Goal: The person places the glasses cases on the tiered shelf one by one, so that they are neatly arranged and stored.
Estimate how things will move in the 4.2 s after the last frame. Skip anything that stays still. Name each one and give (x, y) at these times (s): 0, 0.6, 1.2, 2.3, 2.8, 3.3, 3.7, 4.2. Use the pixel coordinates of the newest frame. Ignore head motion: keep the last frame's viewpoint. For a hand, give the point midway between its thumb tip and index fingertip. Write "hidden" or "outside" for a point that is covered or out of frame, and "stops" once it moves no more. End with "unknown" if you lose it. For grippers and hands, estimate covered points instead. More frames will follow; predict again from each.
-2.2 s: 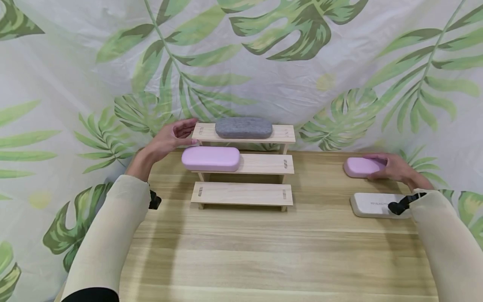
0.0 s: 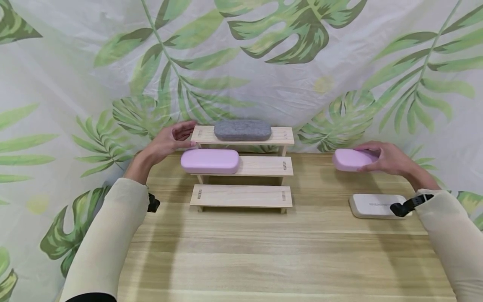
pink glasses case: (359, 160) (348, 158) (334, 159) (304, 161) (291, 163) (282, 163) stops
right hand: (345, 160) (335, 158) (321, 159) (291, 162) (278, 164) (271, 164) (269, 164) (276, 164)

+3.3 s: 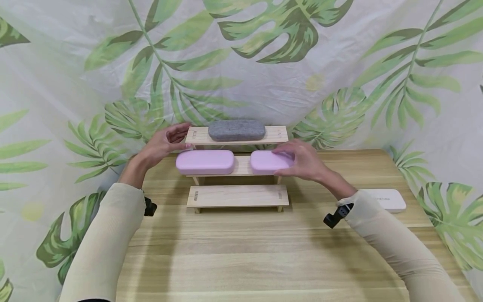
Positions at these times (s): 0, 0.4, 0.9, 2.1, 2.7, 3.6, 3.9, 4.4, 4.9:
right hand: (265, 163) (263, 163) (271, 163) (265, 163) (264, 162) (270, 162) (279, 159) (295, 162) (312, 168)

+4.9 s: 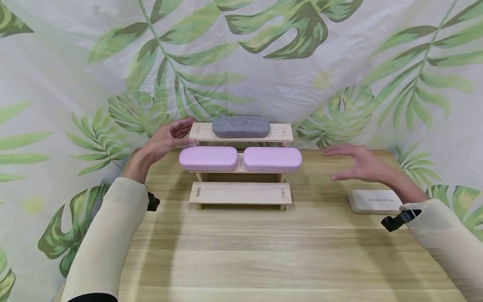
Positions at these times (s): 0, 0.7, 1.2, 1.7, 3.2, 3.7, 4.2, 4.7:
right hand: (317, 167) (346, 175) (363, 182) (365, 194) (366, 200) stops

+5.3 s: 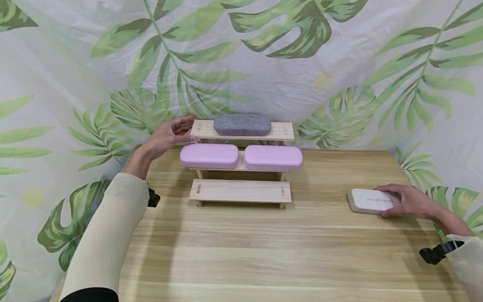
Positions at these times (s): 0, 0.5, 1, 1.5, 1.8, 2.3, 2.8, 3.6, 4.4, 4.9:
white glasses case: (378, 201) (378, 200) (377, 197) (374, 195) (371, 193) (364, 193) (357, 192) (346, 193) (336, 193) (329, 194)
right hand: (366, 202) (366, 199) (366, 197) (363, 195) (358, 194) (352, 193) (344, 192) (336, 192) (326, 195) (320, 196)

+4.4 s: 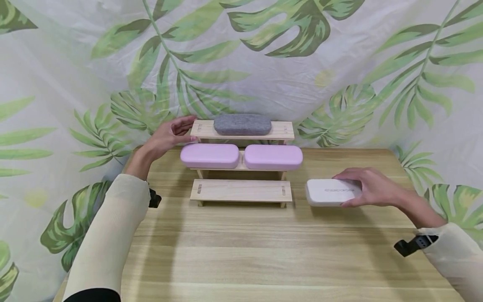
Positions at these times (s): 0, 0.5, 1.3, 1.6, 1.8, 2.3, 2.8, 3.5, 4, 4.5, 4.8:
white glasses case: (337, 192) (329, 193) (310, 191) (302, 190) (297, 190) (285, 190) (272, 191) (259, 191) (256, 189) (254, 188) (252, 188)
right hand: (326, 194) (320, 194) (301, 191) (294, 190) (289, 189) (276, 189) (264, 191) (253, 191) (249, 189) (246, 189) (244, 189)

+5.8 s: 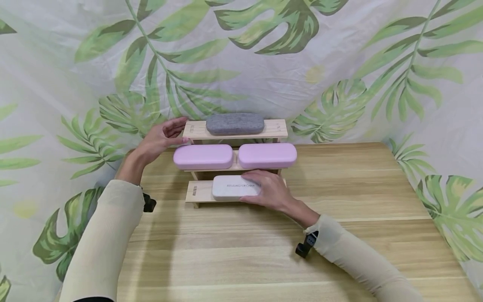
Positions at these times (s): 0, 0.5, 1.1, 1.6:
right hand: (232, 188) (232, 187) (241, 188) (246, 187)

